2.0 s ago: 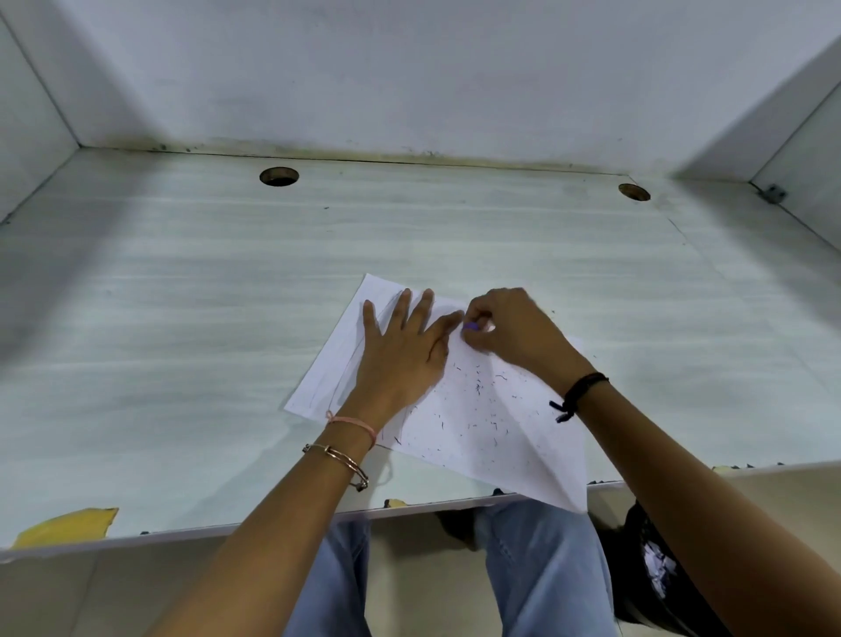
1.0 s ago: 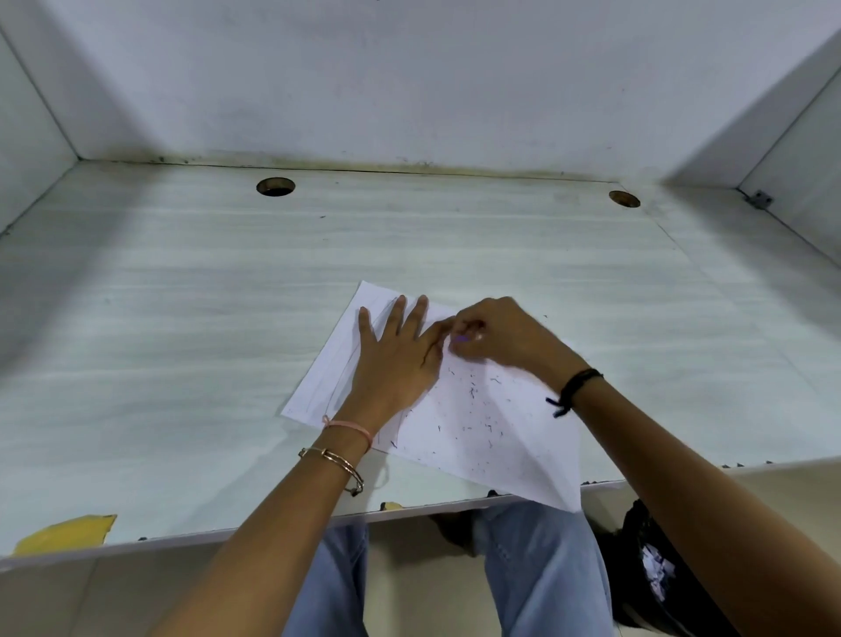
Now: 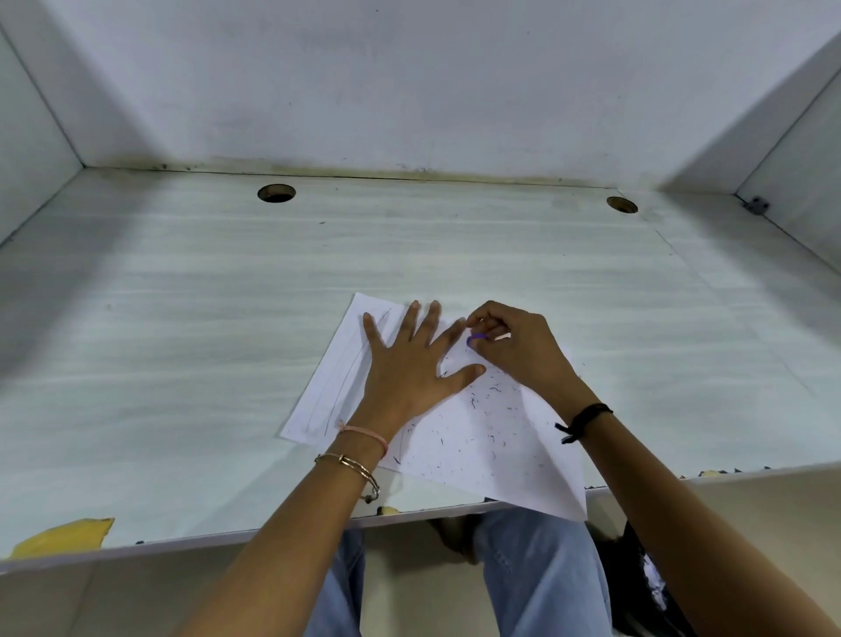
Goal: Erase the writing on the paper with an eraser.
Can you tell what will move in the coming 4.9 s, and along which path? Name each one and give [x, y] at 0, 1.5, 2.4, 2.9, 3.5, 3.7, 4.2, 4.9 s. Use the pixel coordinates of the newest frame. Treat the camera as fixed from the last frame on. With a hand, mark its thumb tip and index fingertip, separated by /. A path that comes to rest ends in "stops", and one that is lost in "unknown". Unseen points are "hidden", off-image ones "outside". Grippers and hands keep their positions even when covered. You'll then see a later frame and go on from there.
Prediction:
small purple eraser: [477, 338] [490, 315] [487, 316] [450, 364] [403, 406] [403, 408] [403, 425] [408, 403]
left hand: [480, 365]/[463, 312] [482, 367]/[461, 312] [480, 365]/[455, 310] [408, 336]/[438, 327] [395, 364]/[408, 331] [399, 366]/[407, 329] stops
right hand: [473, 341]/[472, 334] [490, 320]/[490, 320] [497, 318]/[495, 318] [451, 372]/[441, 367] [404, 417]/[400, 408] [405, 420]/[398, 414] [409, 436]/[399, 432] [406, 413]/[399, 411]

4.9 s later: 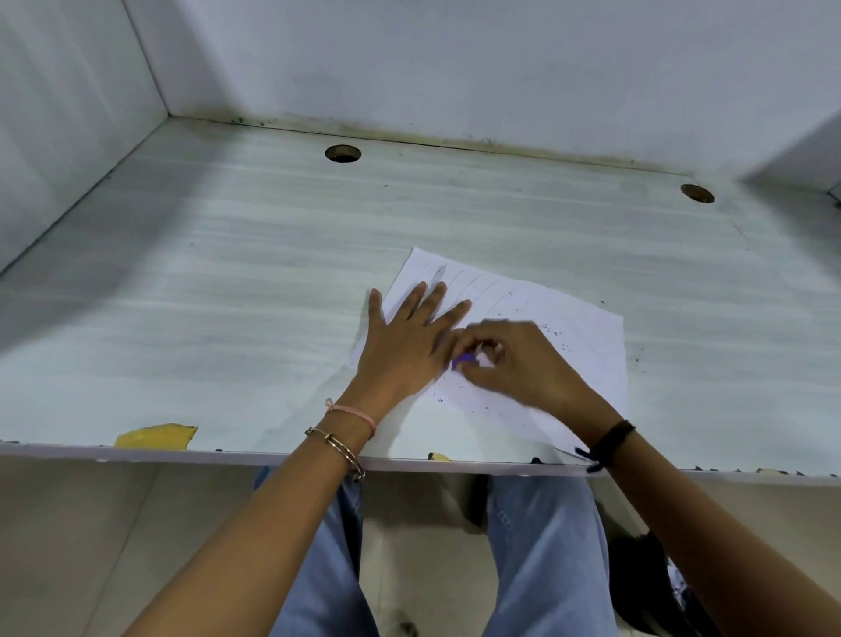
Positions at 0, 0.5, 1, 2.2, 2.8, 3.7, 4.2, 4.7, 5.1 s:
small purple eraser: [464, 360] [456, 377] [462, 366] [455, 394] [471, 382] [466, 361] [480, 341] [480, 340] [478, 332]
right hand: [461, 370]/[455, 367] [457, 388]/[449, 384] [462, 376]/[455, 373] [457, 404]/[448, 402] [469, 392]/[462, 389] [466, 371]/[465, 363] [479, 352]/[475, 349] [479, 349]/[477, 348] [478, 343]/[472, 338]

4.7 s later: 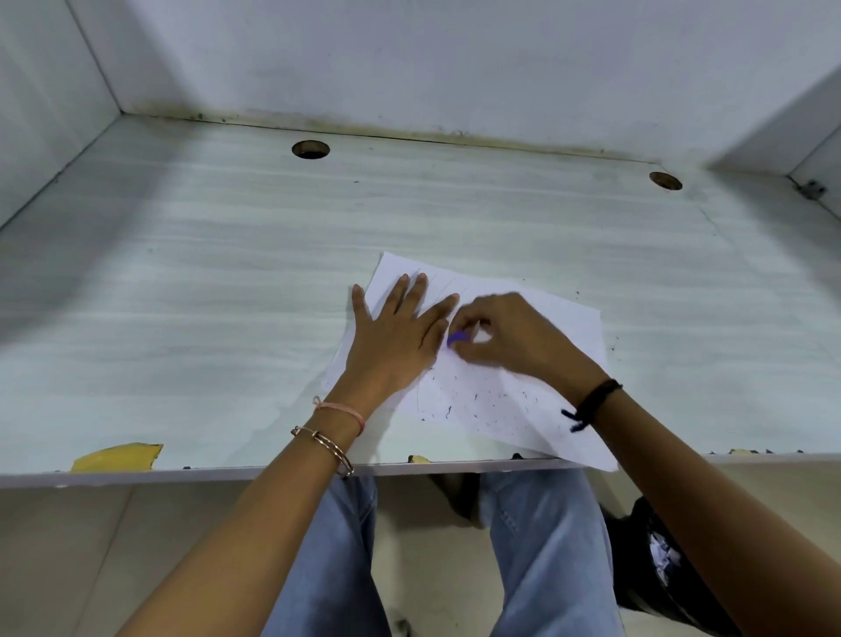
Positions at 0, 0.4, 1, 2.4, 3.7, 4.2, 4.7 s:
small purple eraser: [457, 338] [455, 329] [459, 330] [461, 342] [467, 333] [465, 337] [464, 320]
white sheet of paper: [469, 357] [468, 358] [471, 360] [472, 373] stops
right hand: [457, 347]/[454, 346] [456, 340]/[449, 336] [457, 340]/[456, 337] [463, 350]/[463, 348] [466, 341]/[464, 340] [466, 345]/[466, 345] [463, 328]/[460, 325]

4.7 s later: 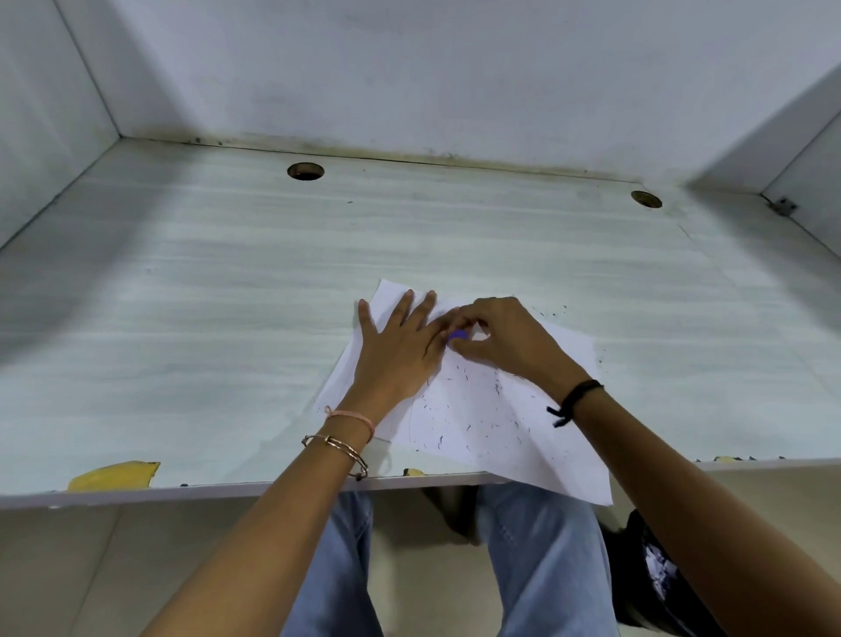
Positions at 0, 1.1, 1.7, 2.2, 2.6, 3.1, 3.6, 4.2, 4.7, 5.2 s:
small purple eraser: [456, 335] [456, 350] [463, 336] [461, 360] [483, 346] [481, 333] [483, 318] [479, 310] [479, 319] [490, 310]
left hand: [445, 334]/[451, 304] [440, 332]/[448, 298] [439, 330]/[449, 297] [441, 333]/[450, 297] [439, 327]/[449, 298] [481, 355]/[458, 300] [483, 358]/[461, 298] [482, 357]/[460, 297] [482, 356]/[459, 298] [486, 346]/[468, 297]
right hand: [456, 343]/[453, 340] [454, 360]/[451, 359] [457, 346]/[456, 345] [460, 368]/[458, 366] [480, 354]/[477, 352] [482, 342]/[473, 333] [488, 325]/[476, 323] [481, 318]/[472, 317] [480, 327]/[472, 327] [489, 318]/[486, 316]

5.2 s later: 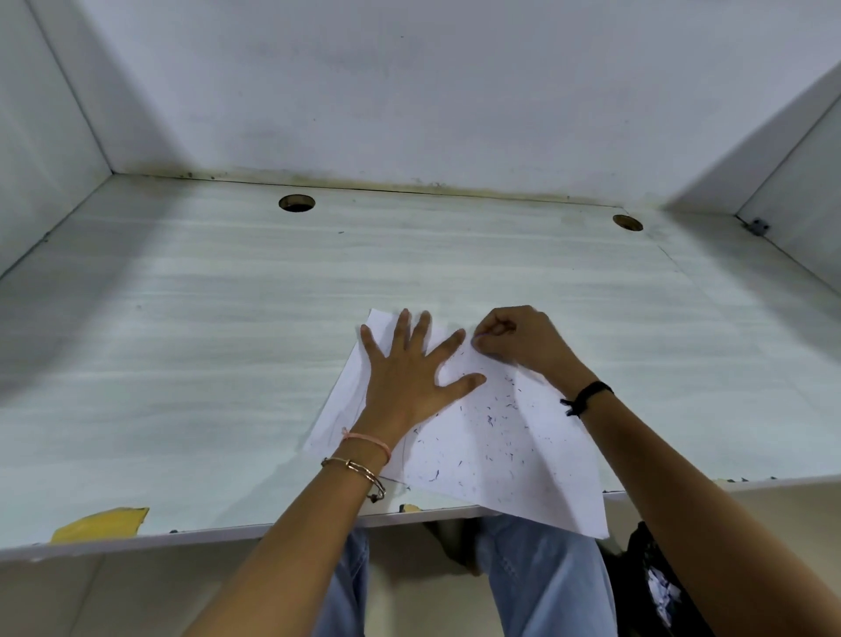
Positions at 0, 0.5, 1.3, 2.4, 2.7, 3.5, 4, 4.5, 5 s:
small purple eraser: [481, 338] [479, 339] [475, 338] [445, 350] [416, 390] [424, 386] [420, 413] [425, 386] [427, 375]
white sheet of paper: [457, 414] [458, 415] [458, 415] [472, 381] stops
left hand: [479, 374]/[460, 325] [478, 376]/[459, 326] [480, 375]/[447, 319] [391, 364]/[404, 336] [399, 364]/[407, 333] [407, 364]/[412, 328] stops
right hand: [481, 346]/[477, 344] [478, 347]/[473, 348] [466, 345]/[462, 346] [443, 359]/[438, 354] [418, 402]/[413, 393] [427, 396]/[418, 392] [423, 422]/[414, 417] [423, 398]/[420, 395] [425, 385]/[424, 384]

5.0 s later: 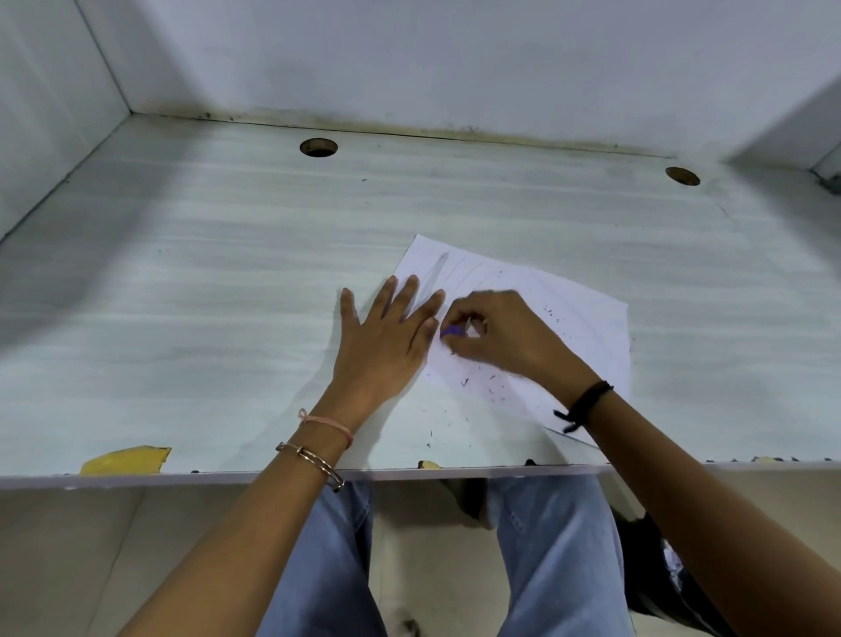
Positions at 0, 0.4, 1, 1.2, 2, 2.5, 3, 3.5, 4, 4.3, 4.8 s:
small purple eraser: [452, 331] [450, 329] [450, 327] [459, 318] [448, 336] [475, 312] [471, 299] [461, 316] [452, 315] [457, 312] [473, 286]
left hand: [432, 317]/[438, 282] [429, 315]/[439, 281] [432, 319]/[436, 283] [431, 321]/[441, 282] [432, 323]/[441, 285] [430, 305]/[428, 299] [436, 302]/[449, 271] [437, 306]/[449, 271] [440, 307]/[447, 273] [438, 305]/[448, 272] [438, 300]/[449, 274]
right hand: [449, 341]/[448, 339] [449, 339]/[447, 339] [445, 337]/[446, 338] [454, 327]/[454, 328] [448, 341]/[448, 342] [482, 321]/[472, 314] [477, 307]/[466, 304] [467, 322]/[461, 323] [458, 322]/[453, 320] [464, 320]/[459, 319] [474, 294]/[472, 295]

